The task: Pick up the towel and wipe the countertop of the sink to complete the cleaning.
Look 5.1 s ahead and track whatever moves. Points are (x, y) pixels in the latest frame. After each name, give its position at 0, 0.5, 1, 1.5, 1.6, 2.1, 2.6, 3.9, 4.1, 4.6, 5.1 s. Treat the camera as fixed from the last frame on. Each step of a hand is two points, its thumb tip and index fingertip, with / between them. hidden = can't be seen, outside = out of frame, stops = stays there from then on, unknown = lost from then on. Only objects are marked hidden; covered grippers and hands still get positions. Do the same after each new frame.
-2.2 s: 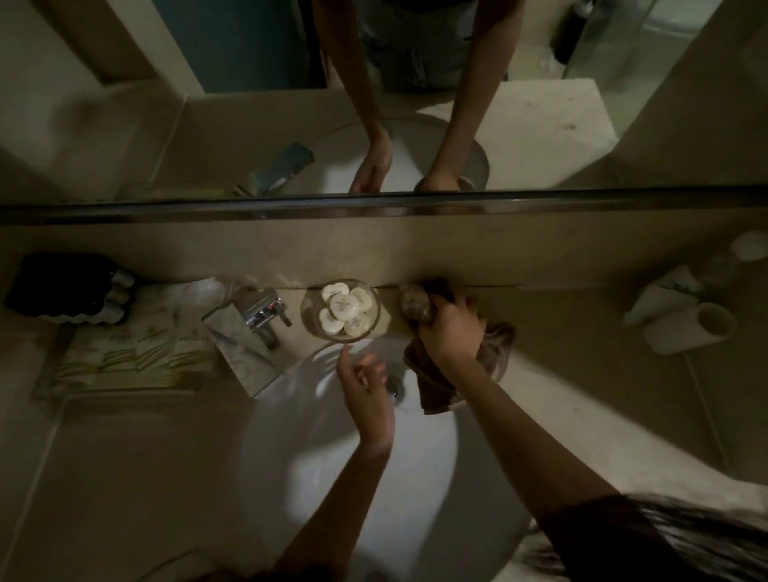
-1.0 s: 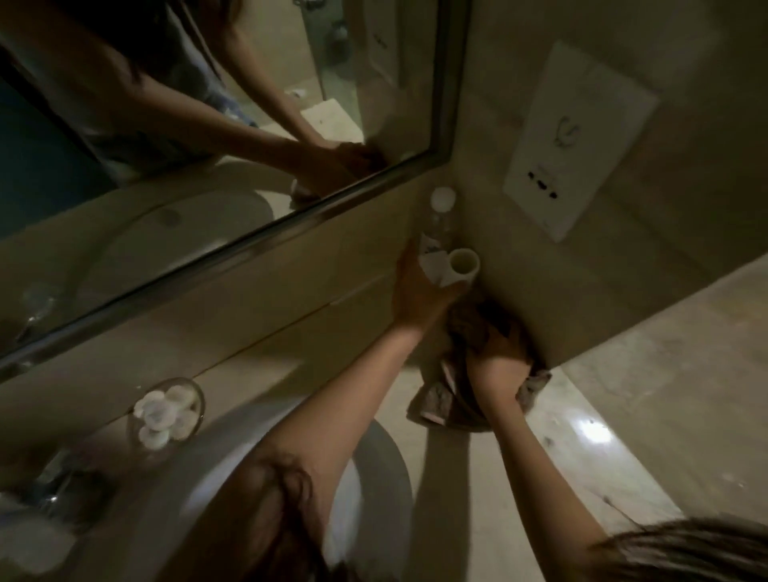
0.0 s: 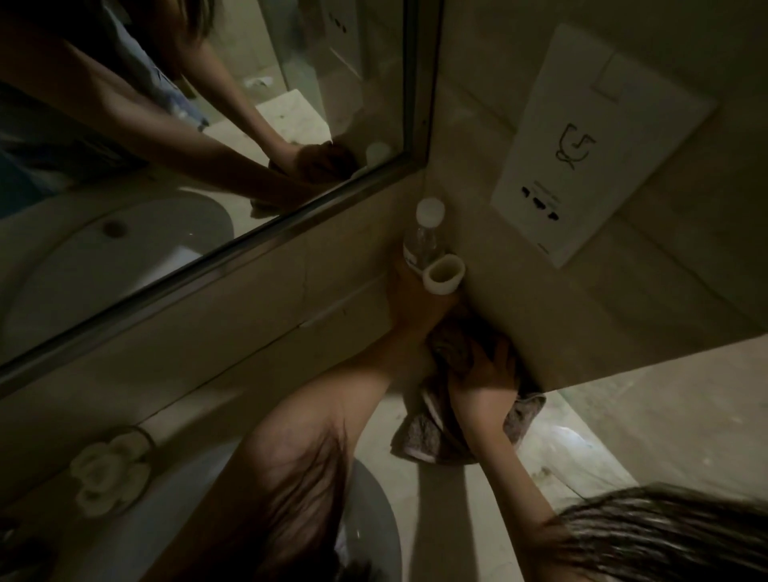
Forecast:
brown towel: (468, 394) (415, 344) (422, 318) (463, 399) (466, 399) (468, 400) (596, 556) outside outside outside hidden
clear plastic bottle and toilet paper roll: (433, 257) (310, 358) (317, 362) (416, 265) (425, 262) (423, 264) (422, 273) stops
left hand: (466, 277)/(407, 250) (345, 373)/(286, 354) (356, 387)/(301, 364) (454, 277)/(396, 258) (456, 277)/(407, 259) (463, 301)/(392, 275) (475, 556)/(435, 492) outside outside outside unknown
right hand: (461, 347)/(468, 335) (384, 321)/(396, 308) (396, 289)/(409, 272) (466, 358)/(474, 345) (465, 362)/(475, 350) (460, 376)/(474, 360) (616, 524)/(621, 496) outside outside unknown

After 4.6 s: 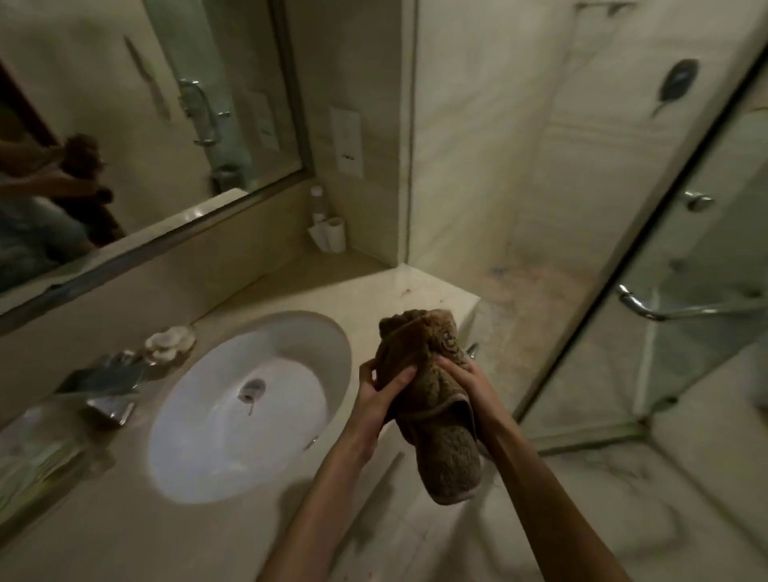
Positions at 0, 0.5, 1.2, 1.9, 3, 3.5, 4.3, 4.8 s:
brown towel: (430, 396) (505, 532) outside outside hidden hidden hidden hidden
left hand: (415, 372)/(393, 355) (503, 504)/(467, 460) outside outside unknown
right hand: (435, 356)/(426, 348) (516, 480)/(503, 461) outside unknown

